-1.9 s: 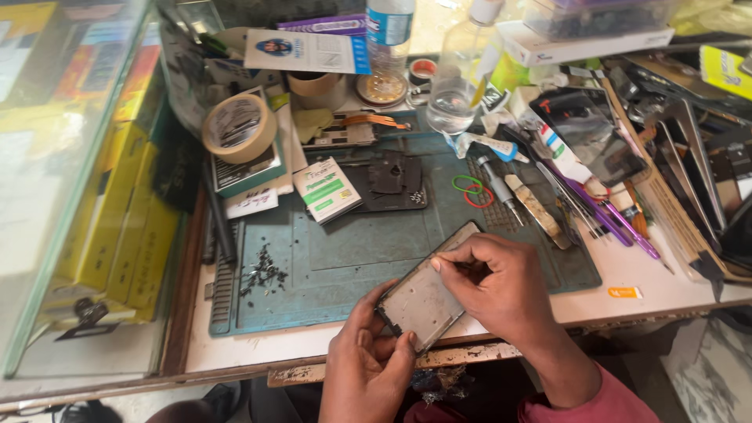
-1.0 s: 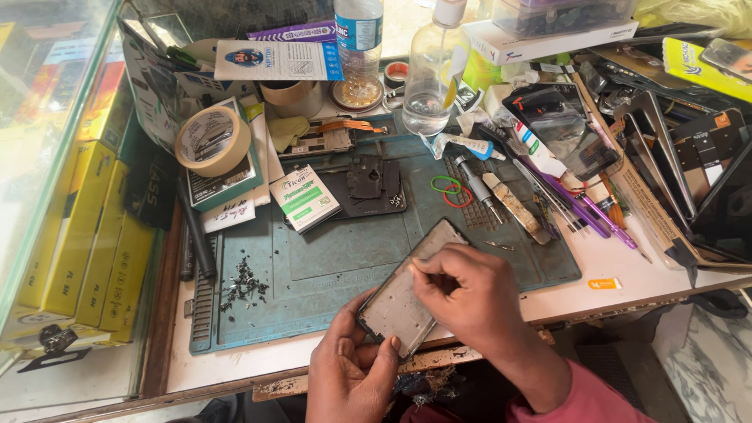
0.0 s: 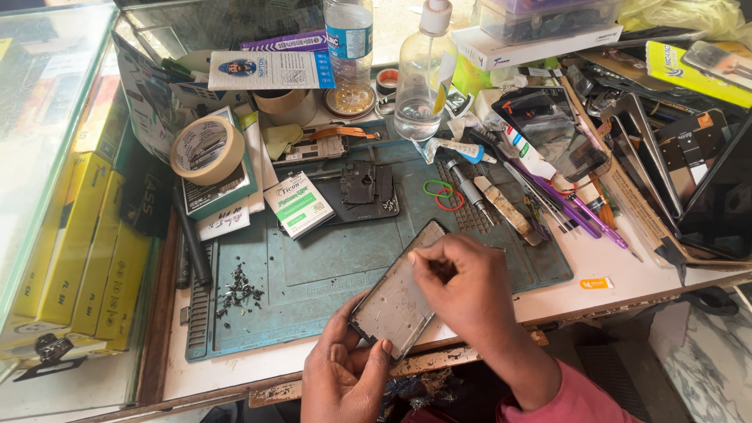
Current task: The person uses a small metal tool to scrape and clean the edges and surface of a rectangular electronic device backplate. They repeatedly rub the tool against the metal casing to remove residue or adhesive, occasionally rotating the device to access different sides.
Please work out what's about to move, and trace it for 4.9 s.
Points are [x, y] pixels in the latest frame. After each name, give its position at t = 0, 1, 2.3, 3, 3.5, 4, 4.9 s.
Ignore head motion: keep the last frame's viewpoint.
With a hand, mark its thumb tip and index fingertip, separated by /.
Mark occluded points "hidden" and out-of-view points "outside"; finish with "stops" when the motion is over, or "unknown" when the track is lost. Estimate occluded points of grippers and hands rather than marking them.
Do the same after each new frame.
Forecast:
rectangular metal phone backplate: [405, 291] [405, 292] [407, 288] [404, 294] [404, 315] [405, 313] [392, 303]
small thin metal scraping tool: [421, 257] [398, 283] [389, 288] [421, 251] [412, 264] [423, 246] [422, 242]
left hand: [382, 341]/[361, 290] [381, 341]/[360, 289] [385, 343]/[366, 288] [384, 346]/[363, 290] [390, 367]/[358, 310] [388, 364]/[361, 309] [370, 327]/[363, 277]
right hand: [411, 255]/[424, 259] [393, 290]/[398, 283] [383, 292]/[393, 287] [416, 256]/[422, 255] [406, 271]/[414, 267] [417, 252]/[425, 254] [418, 249]/[422, 248]

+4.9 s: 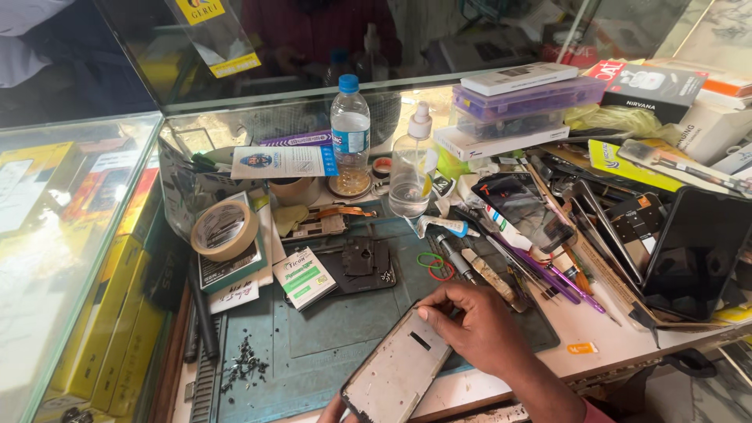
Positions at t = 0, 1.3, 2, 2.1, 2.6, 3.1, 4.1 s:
rectangular metal phone backplate: [399, 368] [403, 358] stops
small thin metal scraping tool: [427, 307] [428, 304] [424, 308] [425, 308] [433, 302] [401, 338] [361, 364]
left hand: [379, 393]/[370, 341] outside/[347, 371] outside/[332, 360] [381, 422]/[329, 357] outside/[333, 347] outside/[329, 348] outside/[333, 368]
right hand: [424, 313]/[427, 312] [430, 310]/[431, 305] [428, 314]/[429, 309] [428, 314]/[429, 309] [433, 310]/[434, 302] [407, 347]/[401, 334] [363, 371]/[362, 359]

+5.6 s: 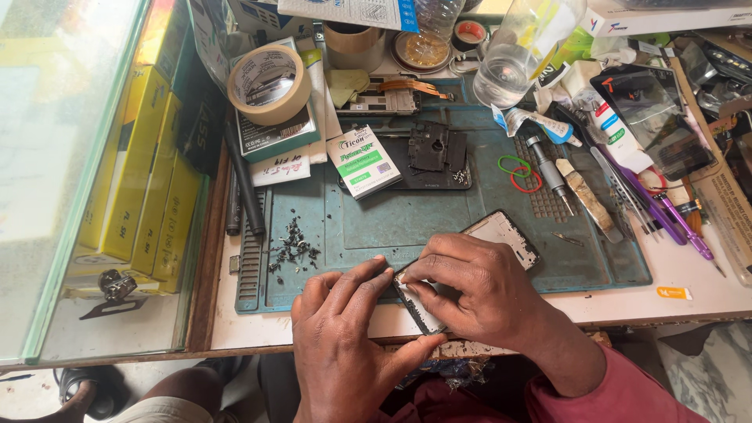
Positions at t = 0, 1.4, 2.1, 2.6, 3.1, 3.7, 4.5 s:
left hand: [443, 339]/[388, 277] [453, 352]/[385, 278] stops
right hand: [412, 288]/[410, 275] [413, 286]/[417, 276] [410, 287]/[429, 280] [409, 291]/[427, 284] [409, 290]/[433, 286] [408, 288]/[431, 282] [409, 293]/[427, 285]

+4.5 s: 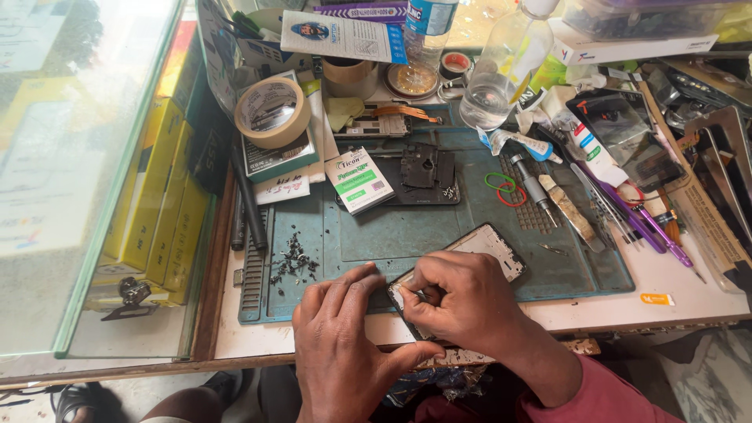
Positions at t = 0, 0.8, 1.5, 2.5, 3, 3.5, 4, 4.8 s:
small thin metal scraping tool: [414, 291] [421, 284] [430, 272] [460, 258] [456, 256] [460, 259] [457, 259] [475, 246]
left hand: [443, 354]/[377, 276] [444, 345]/[388, 275] [444, 341]/[390, 275] [468, 353]/[402, 250] [464, 326]/[422, 251] stops
right hand: [402, 297]/[419, 288] [412, 289]/[431, 288] [421, 276]/[440, 276] [452, 262]/[463, 257] [447, 256]/[464, 257] [450, 260]/[471, 263] [446, 259]/[470, 265] [464, 246]/[482, 251]

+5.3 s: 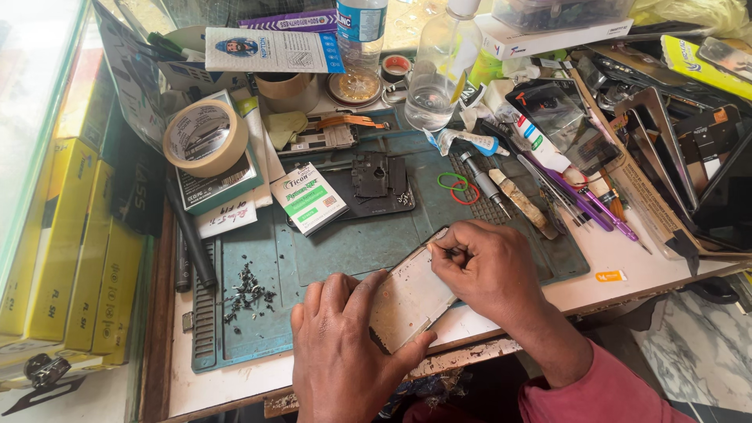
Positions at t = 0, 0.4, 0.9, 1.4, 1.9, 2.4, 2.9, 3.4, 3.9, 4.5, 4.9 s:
rectangular metal phone backplate: [417, 291] [417, 293] [414, 292] [413, 292] [417, 291] [421, 294] [424, 288] [422, 285] [430, 288] [439, 352] [450, 344]
small thin metal scraping tool: [441, 249] [448, 247] [454, 240] [458, 236] [472, 235] [491, 236] [495, 262] hidden hidden hidden hidden
left hand: [427, 345]/[381, 270] [427, 343]/[380, 270] [426, 346]/[380, 268] [424, 343]/[379, 267] [425, 344]/[377, 269] [433, 351]/[363, 259] [415, 346]/[372, 262] [441, 342]/[363, 253] [497, 400]/[377, 268] [288, 312]/[404, 255] [307, 279]/[386, 234]
right hand: [431, 249]/[450, 254] [436, 246]/[454, 252] [442, 241]/[464, 248] [447, 233]/[464, 241] [457, 233]/[467, 241] [489, 240]/[490, 232] [506, 273]/[498, 248] [458, 336]/[449, 293] [466, 329]/[452, 292] [513, 389]/[465, 342] [504, 356]/[461, 321]

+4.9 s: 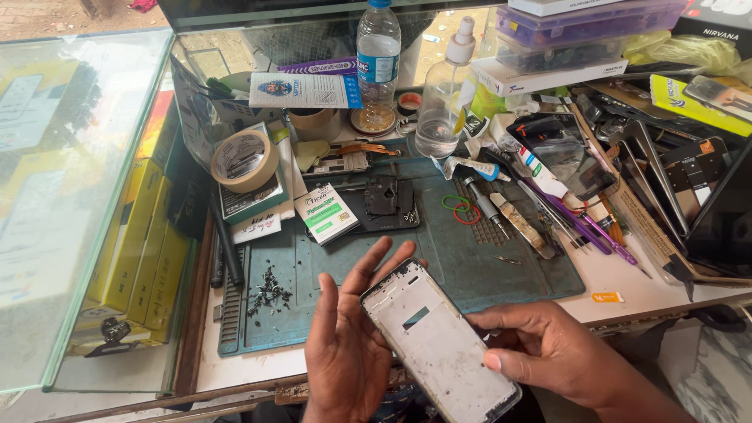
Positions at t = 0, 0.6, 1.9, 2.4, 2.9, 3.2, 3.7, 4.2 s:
rectangular metal phone backplate: [441, 347] [456, 342] [465, 322] [439, 284] [426, 277] stops
small thin metal scraping tool: hidden hidden hidden [480, 253] [464, 239] [461, 241] [439, 225] [377, 256]
left hand: [313, 276]/[386, 244] [342, 284]/[417, 276] [426, 332]/[414, 273] [387, 292]/[384, 267] [367, 272]/[358, 281] [361, 275]/[347, 287] [386, 334]/[358, 301] [419, 364]/[381, 302]
right hand: [491, 361]/[456, 329] [511, 349]/[479, 319] [506, 313]/[478, 294] [473, 269]/[454, 255] [449, 255]/[432, 246] [446, 256]/[430, 247] [446, 245]/[434, 232] [389, 257]/[381, 254]

